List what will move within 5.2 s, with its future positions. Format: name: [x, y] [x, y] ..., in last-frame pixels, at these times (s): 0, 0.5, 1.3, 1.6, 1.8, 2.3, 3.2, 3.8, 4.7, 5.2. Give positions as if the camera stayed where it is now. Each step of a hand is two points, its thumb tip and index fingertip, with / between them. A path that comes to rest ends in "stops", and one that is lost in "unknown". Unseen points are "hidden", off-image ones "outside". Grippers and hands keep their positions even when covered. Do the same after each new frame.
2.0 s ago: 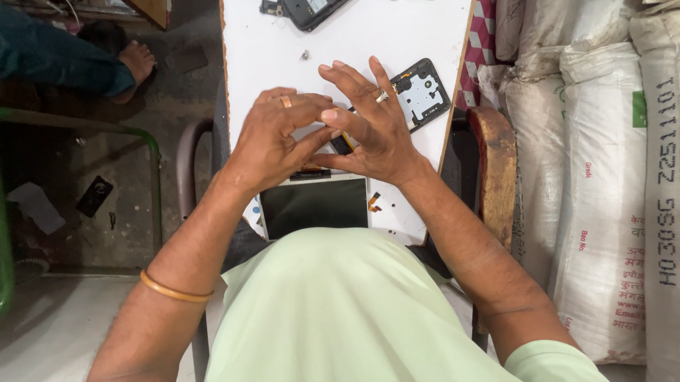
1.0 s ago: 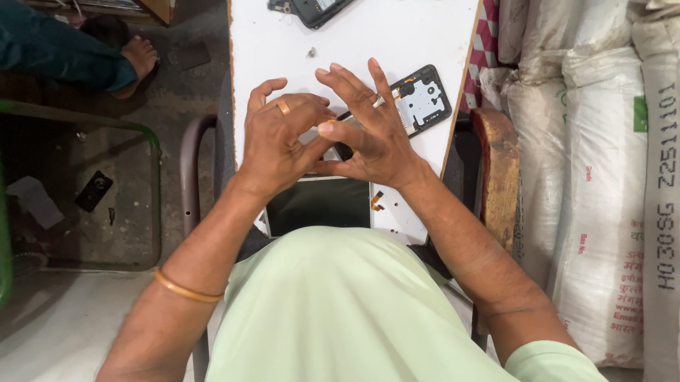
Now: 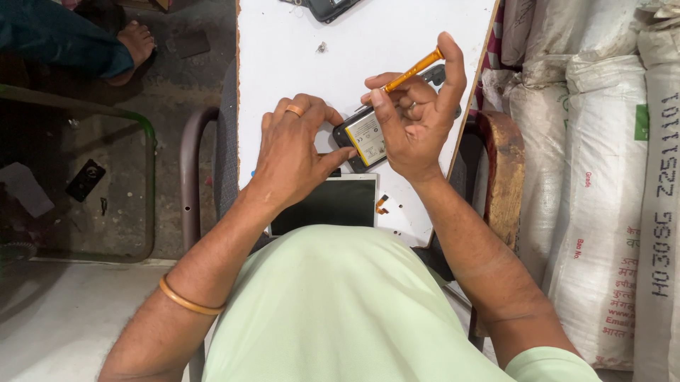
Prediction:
opened black smartphone with loose display: [395, 119] [397, 121] [383, 123] [387, 130] [393, 133] [393, 124] [385, 151] [373, 132] [355, 122] [355, 125]
orange precision screwdriver: [404, 77] [414, 85] [435, 96] [421, 137] [428, 138] [421, 155] [423, 181] [424, 177] [401, 178] [402, 179]
left hand: [349, 156]/[337, 124] [341, 139]/[348, 121] [312, 133]/[310, 124] [324, 159]/[319, 140] [348, 151]/[330, 111] [381, 181]/[360, 72] [357, 160]/[366, 97] [351, 153]/[362, 96] [314, 114]/[367, 112] [311, 115]/[365, 115]
right hand: [378, 95]/[441, 50] [387, 104]/[451, 61] [379, 133]/[419, 64] [405, 151]/[409, 131] [420, 141]/[423, 134] [410, 143]/[415, 143] [401, 152]/[403, 141] [395, 139]/[410, 124] [365, 152]/[375, 135] [365, 154]/[375, 137]

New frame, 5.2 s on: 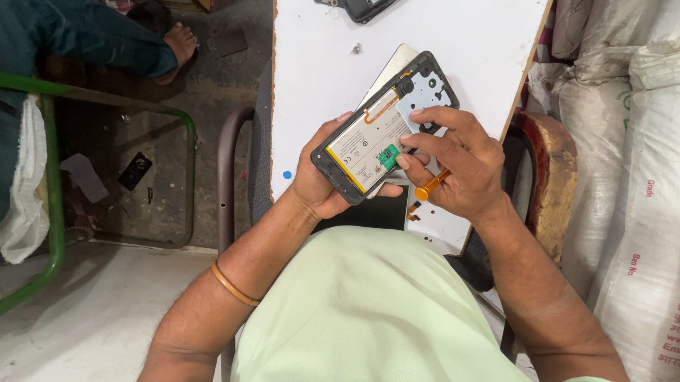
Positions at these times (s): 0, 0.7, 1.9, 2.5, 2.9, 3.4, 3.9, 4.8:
opened black smartphone with loose display: [385, 127] [392, 136] [395, 146] [393, 145] [400, 144] [401, 125] [400, 100] [397, 100]
orange precision screwdriver: [433, 185] [440, 197] [508, 134] [508, 136] [513, 132] [504, 127] [466, 117] [457, 110]
left hand: [341, 116]/[397, 115] [344, 122]/[402, 125] [354, 128]/[417, 131] [352, 126]/[415, 132] [354, 121]/[417, 141] [354, 124]/[415, 120] [356, 109]/[398, 76] [356, 89]/[397, 82]
right hand: [395, 157]/[406, 140] [398, 170]/[415, 152] [457, 113]/[465, 92] [459, 115]/[467, 92] [467, 108]/[468, 91] [463, 106]/[469, 71] [418, 110]/[468, 38] [415, 107]/[448, 53]

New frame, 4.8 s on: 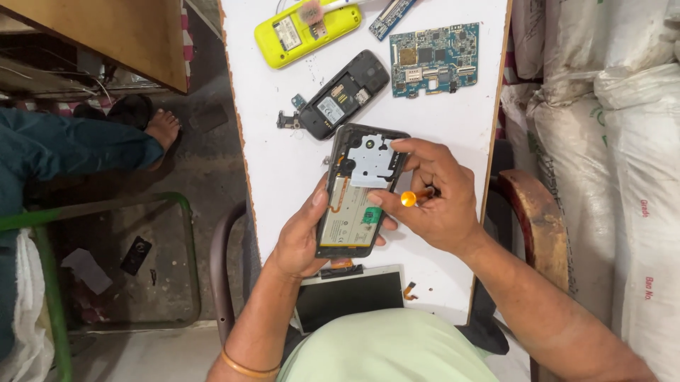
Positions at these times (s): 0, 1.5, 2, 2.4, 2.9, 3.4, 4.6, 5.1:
orange precision screwdriver: [418, 196] [414, 193] [407, 196] [409, 194] [411, 188] [421, 176] [419, 185] [390, 227]
left hand: [319, 191]/[360, 165] [319, 182]/[372, 173] [312, 182]/[360, 171] [316, 178]/[367, 171] [327, 183]/[370, 169] [325, 183]/[369, 167] [343, 203]/[368, 169] [328, 186]/[357, 158]
right hand: [379, 196]/[398, 146] [384, 177]/[386, 166] [381, 179]/[383, 168] [381, 176]/[385, 168] [391, 169]/[392, 168] [399, 162]/[399, 159] [386, 177]/[387, 171] [368, 198]/[364, 187]

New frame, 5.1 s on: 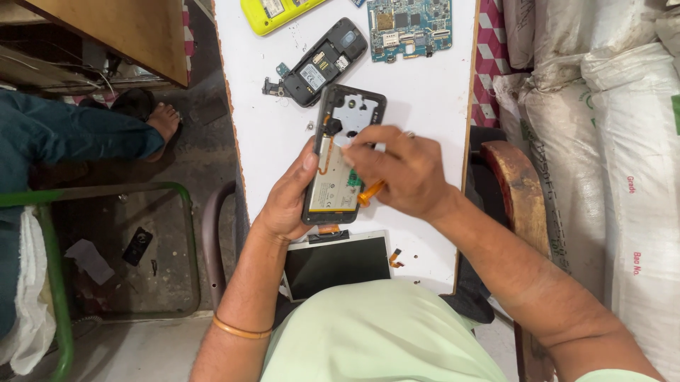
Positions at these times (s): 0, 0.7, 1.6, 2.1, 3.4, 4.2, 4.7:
orange precision screwdriver: [372, 191] [403, 172] [364, 202] [396, 134] [392, 143] [414, 123] [422, 119]
left hand: [311, 152]/[342, 130] [304, 154]/[344, 128] [316, 158]/[334, 131] [338, 168]/[351, 134] [328, 158]/[345, 130] [308, 149]/[359, 139] [304, 148]/[365, 144]
right hand: [351, 164]/[344, 150] [364, 154]/[371, 124] [356, 179]/[339, 160] [359, 145]/[388, 81] [360, 153]/[366, 84] [383, 120]/[375, 106] [388, 118]/[379, 107]

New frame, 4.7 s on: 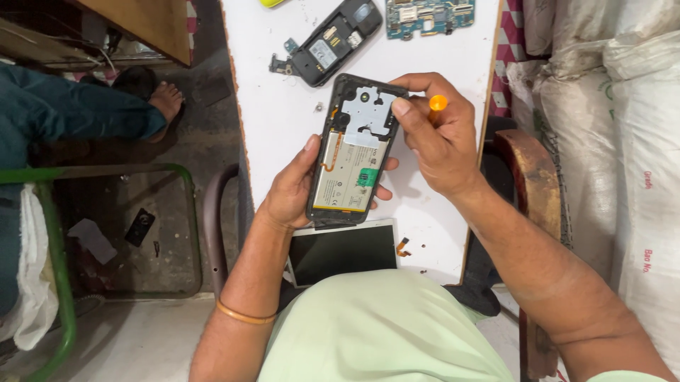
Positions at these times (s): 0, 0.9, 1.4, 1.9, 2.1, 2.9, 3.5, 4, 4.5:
opened black smartphone with loose display: [356, 150] [327, 122] stops
orange precision screwdriver: [437, 107] [447, 121] [367, 183] [358, 203] [354, 203] [354, 203] [328, 202] [326, 204] [329, 214]
left hand: [311, 134]/[375, 132] [277, 118]/[349, 107] stops
right hand: [401, 105]/[391, 93] [454, 117]/[426, 118] [366, 194]/[361, 173] [353, 206]/[353, 192] [350, 209]/[350, 193] [346, 209]/[349, 196] [324, 204]/[337, 171] [317, 211]/[331, 196] [321, 212]/[328, 214]

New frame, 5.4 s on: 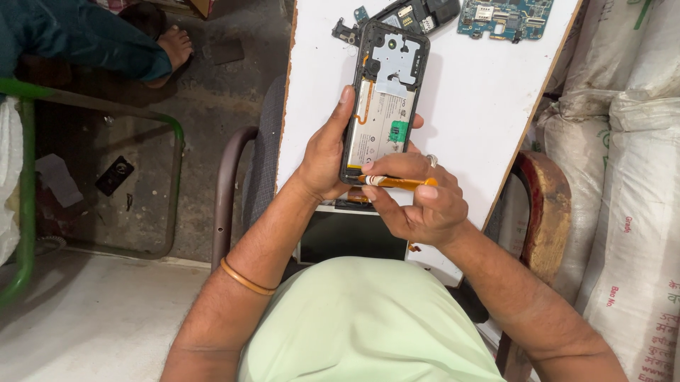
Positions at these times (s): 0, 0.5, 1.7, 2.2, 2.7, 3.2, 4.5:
opened black smartphone with loose display: [385, 106] [382, 106] [381, 104] [383, 105] [410, 109] [410, 110] [420, 96]
orange precision screwdriver: [393, 183] [401, 170] [386, 188] [384, 184] [391, 148] [412, 111] [414, 114]
black feature phone without back cover: [413, 16] [413, 16] [413, 16] [413, 16] [407, 23] [433, 20] [433, 20]
left hand: [340, 93]/[405, 95] [340, 93]/[404, 93] [338, 92]/[404, 93] [339, 90]/[405, 93] [379, 98]/[405, 90] [366, 141]/[372, 113] [379, 171]/[377, 133]
right hand: [366, 189]/[413, 183] [377, 183]/[433, 164] [367, 185]/[395, 194] [365, 187]/[392, 191] [384, 167]/[399, 128] [400, 136]/[432, 72] [402, 140]/[428, 82]

